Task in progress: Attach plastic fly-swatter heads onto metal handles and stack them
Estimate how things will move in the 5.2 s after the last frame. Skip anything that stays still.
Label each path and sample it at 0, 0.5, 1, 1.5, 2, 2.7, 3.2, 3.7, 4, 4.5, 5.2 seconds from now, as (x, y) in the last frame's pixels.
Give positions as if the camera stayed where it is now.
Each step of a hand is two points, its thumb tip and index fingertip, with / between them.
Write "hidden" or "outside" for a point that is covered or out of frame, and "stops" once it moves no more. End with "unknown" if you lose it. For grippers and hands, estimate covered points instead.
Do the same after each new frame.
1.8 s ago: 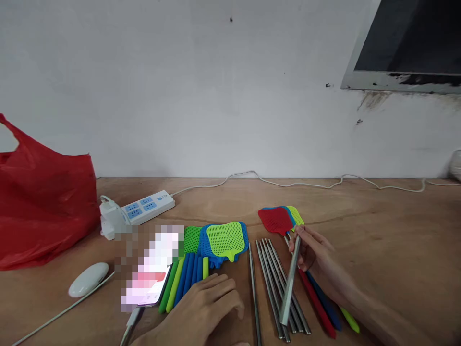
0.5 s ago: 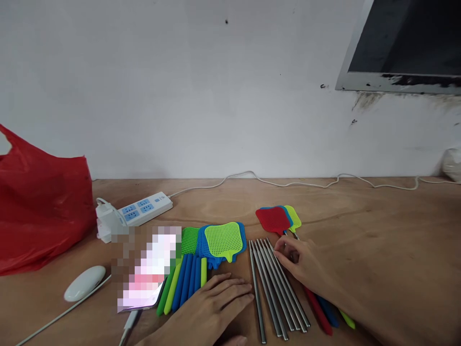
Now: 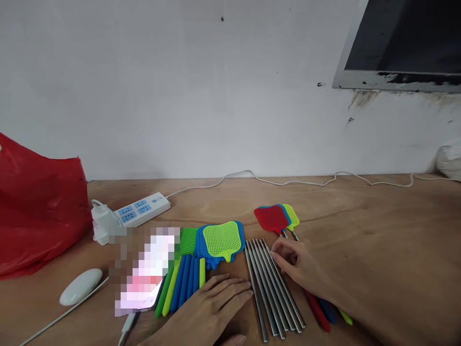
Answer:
red handle grip: (318, 312) (318, 312) (318, 312) (318, 312) (318, 312) (318, 312) (318, 312) (318, 312) (318, 312) (318, 312) (312, 304)
right hand: (272, 253)/(274, 259) (270, 258)/(274, 266) (268, 269)/(275, 280) (268, 271)/(276, 282) (269, 271)/(281, 284) (270, 266)/(284, 279) (272, 258)/(286, 273) (281, 244)/(285, 253) (280, 245)/(283, 253) (280, 245)/(283, 254) (287, 251)/(280, 244)

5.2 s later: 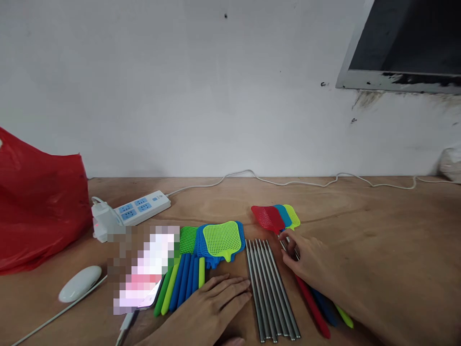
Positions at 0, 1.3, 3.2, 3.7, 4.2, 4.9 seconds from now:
red swatter head: (268, 218) (307, 210) (309, 239) (310, 226) (312, 223) (311, 221)
metal rod: (283, 245) (274, 256) (260, 287) (258, 277) (262, 272) (262, 270)
red handle grip: (314, 308) (259, 282) (230, 319) (222, 318) (225, 311) (226, 308)
left hand: outside/(264, 298) (235, 318)/(251, 304) unknown
right hand: (288, 252)/(281, 245) (287, 229)/(280, 236) (279, 261)/(275, 263) (286, 243)/(285, 246) (296, 228)/(292, 237) (294, 227)/(289, 235)

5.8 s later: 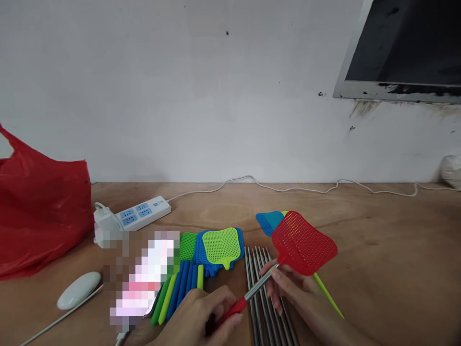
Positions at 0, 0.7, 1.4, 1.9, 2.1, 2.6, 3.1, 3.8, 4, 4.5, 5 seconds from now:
red swatter head: (303, 243) (310, 243) (302, 242) (308, 240) (321, 222) (312, 221) (308, 222) (267, 221) (249, 239) (236, 262) (231, 269)
metal rod: (255, 288) (260, 296) (259, 292) (261, 287) (276, 269) (275, 281) (274, 287) (312, 301) (314, 312) (310, 322) (303, 321)
red handle grip: (231, 311) (243, 316) (241, 316) (227, 330) (225, 333) (207, 297) (206, 297) (207, 308) stops
left hand: (240, 316)/(232, 326) (247, 321)/outside (256, 316)/(224, 339) (240, 292)/(226, 335) (241, 305)/(225, 332) (219, 274)/(219, 254) (213, 271)/(213, 261) (212, 270)/(217, 258) (210, 264)/(213, 247) (216, 266)/(218, 244) (218, 268)/(218, 250)
right hand: (274, 267)/(263, 276) (276, 268)/(273, 277) (269, 272)/(263, 283) (279, 263)/(274, 272) (292, 243)/(287, 253) (288, 244)/(283, 257) (283, 249)/(278, 265) (281, 247)/(276, 264) (276, 264)/(288, 289) (268, 282)/(283, 311) (262, 288)/(284, 320)

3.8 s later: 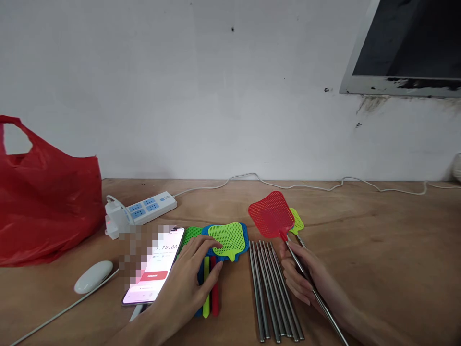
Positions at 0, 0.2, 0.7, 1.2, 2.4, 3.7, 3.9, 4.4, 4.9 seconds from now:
red swatter head: (272, 215) (254, 232) (241, 253) (236, 259) (232, 258) (245, 250) (248, 242) (241, 251) (225, 243)
metal rod: (316, 291) (317, 301) (314, 311) (306, 309) (270, 282) (320, 297) (318, 294) (310, 303) (319, 294)
left hand: (218, 261)/(222, 250) (216, 255)/(218, 238) (222, 256)/(223, 236) (224, 258)/(223, 242) (216, 254)/(208, 244) (214, 241)/(216, 232) (218, 252)/(220, 232) (225, 265)/(239, 255) (215, 258)/(225, 248)
right hand: (285, 240)/(280, 256) (281, 256)/(292, 280) (272, 273)/(287, 300) (267, 278)/(288, 309) (266, 286)/(275, 303) (279, 254)/(262, 252) (278, 253)/(262, 246) (271, 273)/(254, 260) (285, 242)/(272, 252)

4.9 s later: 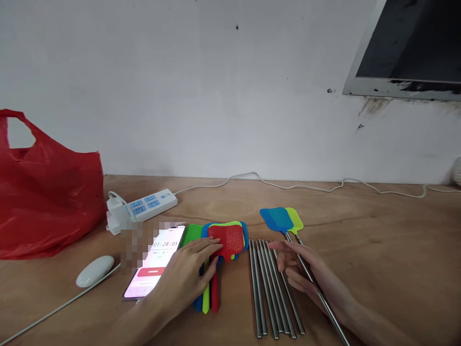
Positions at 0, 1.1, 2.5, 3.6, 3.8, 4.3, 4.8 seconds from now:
metal rod: (318, 292) (276, 271) (258, 269) (259, 277) (258, 271) (305, 273) (294, 276)
left hand: (215, 256)/(226, 246) (224, 279)/(241, 271) (224, 298)/(221, 309) unknown
right hand: (285, 241)/(272, 250) (287, 233)/(288, 252) (285, 256)/(284, 259) (286, 257)/(285, 264) (282, 252)/(273, 256) (278, 229)/(281, 233) (280, 242)/(278, 244)

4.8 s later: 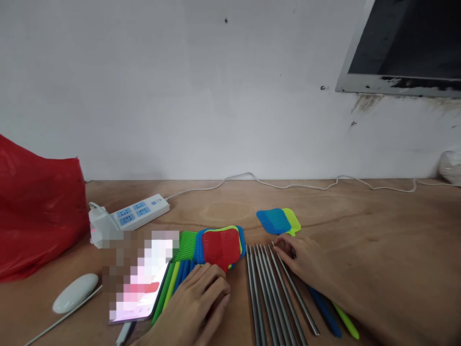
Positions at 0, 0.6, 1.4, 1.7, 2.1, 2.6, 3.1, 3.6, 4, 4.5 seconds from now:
blue fly swatter: (294, 257) (294, 257) (309, 267) (309, 274) (280, 268) (265, 268) (265, 269) (261, 256) (250, 250) (248, 265)
left hand: (225, 297)/(230, 308) (224, 298)/(228, 310) (221, 294)/(225, 306) (221, 295)/(225, 307) (221, 289)/(225, 302) (232, 299)/(231, 312) (242, 295)/(235, 308) (245, 285)/(240, 303) (233, 288)/(221, 310) (238, 292)/(229, 317)
right hand: (278, 246)/(276, 248) (289, 243)/(293, 248) (286, 239)/(288, 242) (279, 236)/(280, 243) (285, 234)/(282, 247) (281, 251)/(273, 251) (279, 255)/(275, 254) (276, 248)/(274, 249) (278, 239)/(278, 241) (265, 261)/(260, 262)

